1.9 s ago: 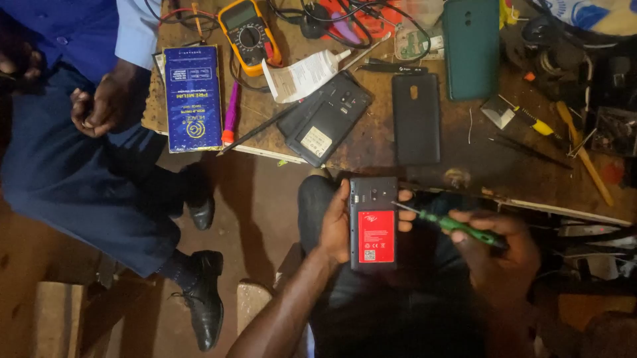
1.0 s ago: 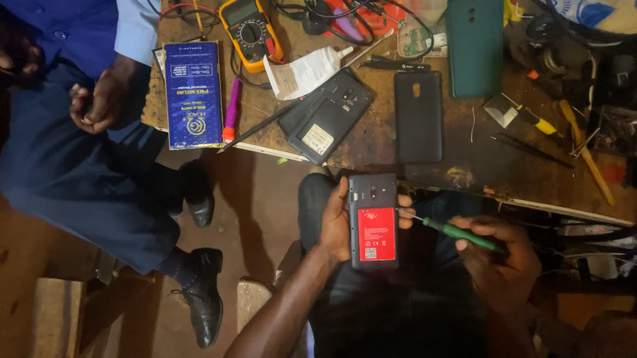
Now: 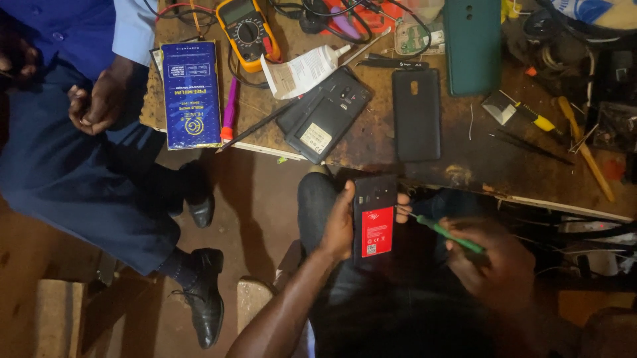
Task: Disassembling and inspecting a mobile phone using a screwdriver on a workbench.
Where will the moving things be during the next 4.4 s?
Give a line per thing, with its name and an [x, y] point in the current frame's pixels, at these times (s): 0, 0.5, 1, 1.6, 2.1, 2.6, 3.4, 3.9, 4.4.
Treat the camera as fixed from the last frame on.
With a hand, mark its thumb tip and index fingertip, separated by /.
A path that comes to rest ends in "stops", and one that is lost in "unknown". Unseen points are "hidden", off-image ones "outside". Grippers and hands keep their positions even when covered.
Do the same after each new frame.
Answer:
black phone with exposed red battery: [375, 220] [370, 202] stops
green-handled screwdriver: [444, 232] [418, 199] [423, 200] [419, 203] [422, 204] [420, 194] stops
left hand: [348, 183]/[400, 197] [338, 169]/[391, 176] [337, 167]/[394, 180] [336, 166]/[392, 181] [336, 166]/[392, 181] [339, 170]/[384, 177] stops
right hand: [449, 242]/[450, 231] [420, 201]/[428, 199] [423, 209]/[433, 199] [431, 218]/[424, 213] [424, 223]/[428, 202] [411, 196]/[429, 188] [412, 198]/[425, 187] [408, 197]/[429, 190] [409, 195]/[435, 185]

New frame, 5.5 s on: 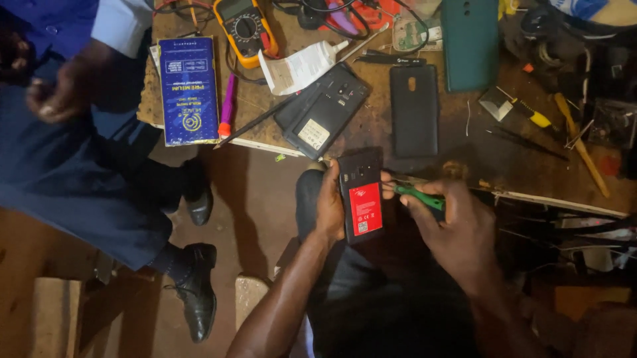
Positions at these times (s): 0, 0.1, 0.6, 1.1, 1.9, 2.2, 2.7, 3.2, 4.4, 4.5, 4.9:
green-handled screwdriver: [420, 196] [422, 197] [462, 164] [460, 163] [416, 235] [405, 250] [404, 258] [398, 258] [385, 256] [388, 256] [393, 261]
left hand: [335, 166]/[382, 176] [335, 168]/[381, 175] [333, 166]/[391, 178] [331, 170]/[381, 166] [339, 173]/[381, 165] [337, 180]/[381, 164] [339, 176]/[384, 166] [338, 176]/[381, 164] [344, 176]/[387, 169] stops
right hand: [407, 202]/[429, 188] [414, 204]/[432, 191] [465, 169]/[480, 165] [464, 167]/[478, 166] [417, 245]/[432, 238] [409, 262]/[423, 248] [407, 269]/[414, 263] [398, 268]/[404, 262] [389, 269]/[380, 246] [388, 265]/[396, 247] [388, 275]/[394, 248]

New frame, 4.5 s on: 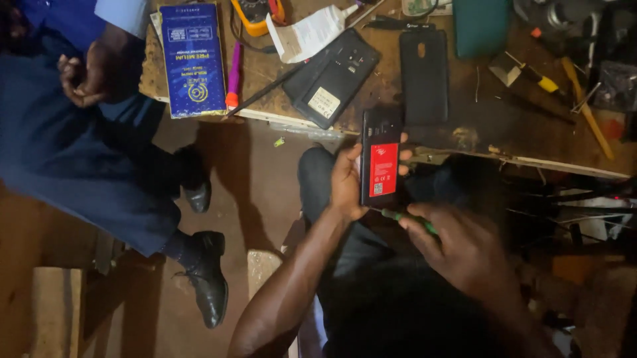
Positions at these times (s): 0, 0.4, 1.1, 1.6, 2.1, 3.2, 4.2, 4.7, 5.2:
black phone with exposed red battery: [381, 159] [380, 160] [367, 156] [376, 148] [395, 140] [395, 141] [376, 123] stops
green-handled screwdriver: [406, 220] [410, 225] [383, 224] [398, 221] [426, 209] [456, 217] [492, 135] [479, 124] [484, 124]
left hand: [359, 146]/[398, 135] [358, 149]/[398, 138] [342, 147]/[387, 138] [350, 141]/[395, 127] [372, 135]/[407, 116] [365, 131]/[414, 111] [344, 118]/[387, 97] [349, 118]/[388, 97] [346, 118]/[397, 104]
right hand: [407, 228]/[413, 211] [406, 239]/[410, 213] [382, 231]/[384, 222] [388, 233]/[401, 230] [420, 219]/[421, 211] [451, 229]/[461, 217] [496, 146]/[505, 139] [485, 133]/[490, 127] [492, 136]/[497, 128]

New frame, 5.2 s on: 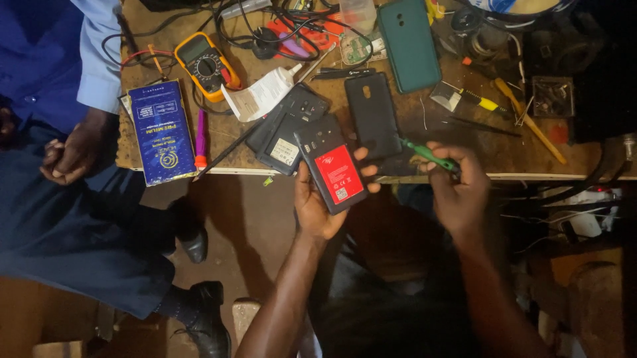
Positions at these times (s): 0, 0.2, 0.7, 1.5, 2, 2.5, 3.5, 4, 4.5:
green-handled screwdriver: [426, 153] [434, 167] [433, 219] [428, 220] [426, 221] [428, 219] [422, 220] [404, 205] [398, 203]
left hand: [300, 165]/[344, 145] [311, 167]/[350, 148] [347, 183]/[357, 155] [348, 184]/[358, 155] [348, 185]/[357, 156] [347, 189]/[360, 159] [352, 186]/[358, 154] [347, 180]/[351, 155] [348, 180]/[353, 156]
right hand: [435, 163]/[438, 155] [441, 178]/[450, 171] [433, 229]/[447, 221] [428, 229]/[440, 222] [426, 230]/[438, 221] [429, 228]/[444, 222] [423, 229]/[429, 219] [406, 210]/[407, 198] [393, 205]/[396, 196]

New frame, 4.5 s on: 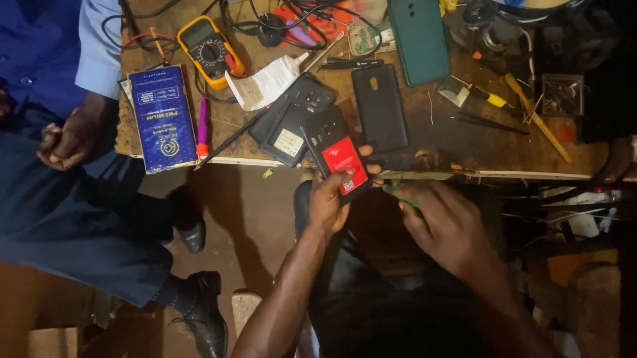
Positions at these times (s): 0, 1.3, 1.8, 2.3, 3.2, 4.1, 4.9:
green-handled screwdriver: [404, 197] [403, 189] [401, 195] [402, 188] [401, 193] [428, 163] [427, 163]
left hand: [353, 172]/[357, 148] [350, 171]/[355, 147] [351, 170]/[356, 148] [351, 170]/[356, 147] [350, 171]/[355, 148] [353, 171]/[359, 143] [356, 173]/[363, 134]
right hand: [399, 199]/[403, 190] [396, 192]/[402, 179] [393, 197]/[400, 185] [395, 192]/[404, 181] [392, 194]/[399, 180] [433, 165]/[441, 163] [429, 165]/[435, 163]

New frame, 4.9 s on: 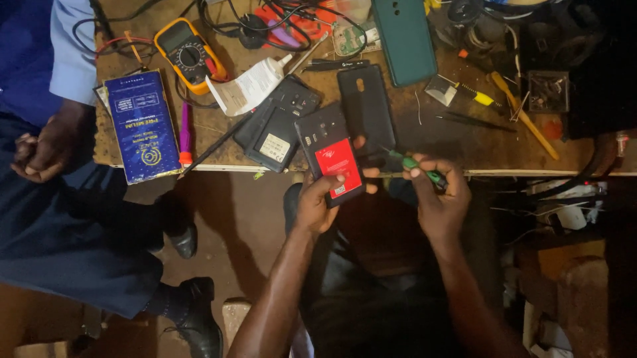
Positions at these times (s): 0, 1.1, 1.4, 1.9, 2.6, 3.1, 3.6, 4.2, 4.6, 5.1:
green-handled screwdriver: [415, 167] [398, 217] [392, 216] [393, 218] [393, 218] [385, 221] [377, 215] stops
left hand: [343, 179]/[350, 140] [304, 156]/[345, 137] [305, 157]/[345, 140] [306, 157]/[345, 139] [311, 159]/[347, 143] [316, 159]/[352, 151] [325, 159]/[349, 150] [344, 173]/[351, 154] [343, 172]/[350, 153] [342, 172]/[347, 149]
right hand: [417, 168]/[423, 167] [402, 227]/[415, 218] [395, 227]/[409, 219] [396, 225]/[408, 219] [395, 227]/[404, 220] [389, 229]/[387, 220] [375, 222]/[376, 210] [376, 219]/[381, 216] [378, 225]/[380, 205] [375, 220]/[381, 213]

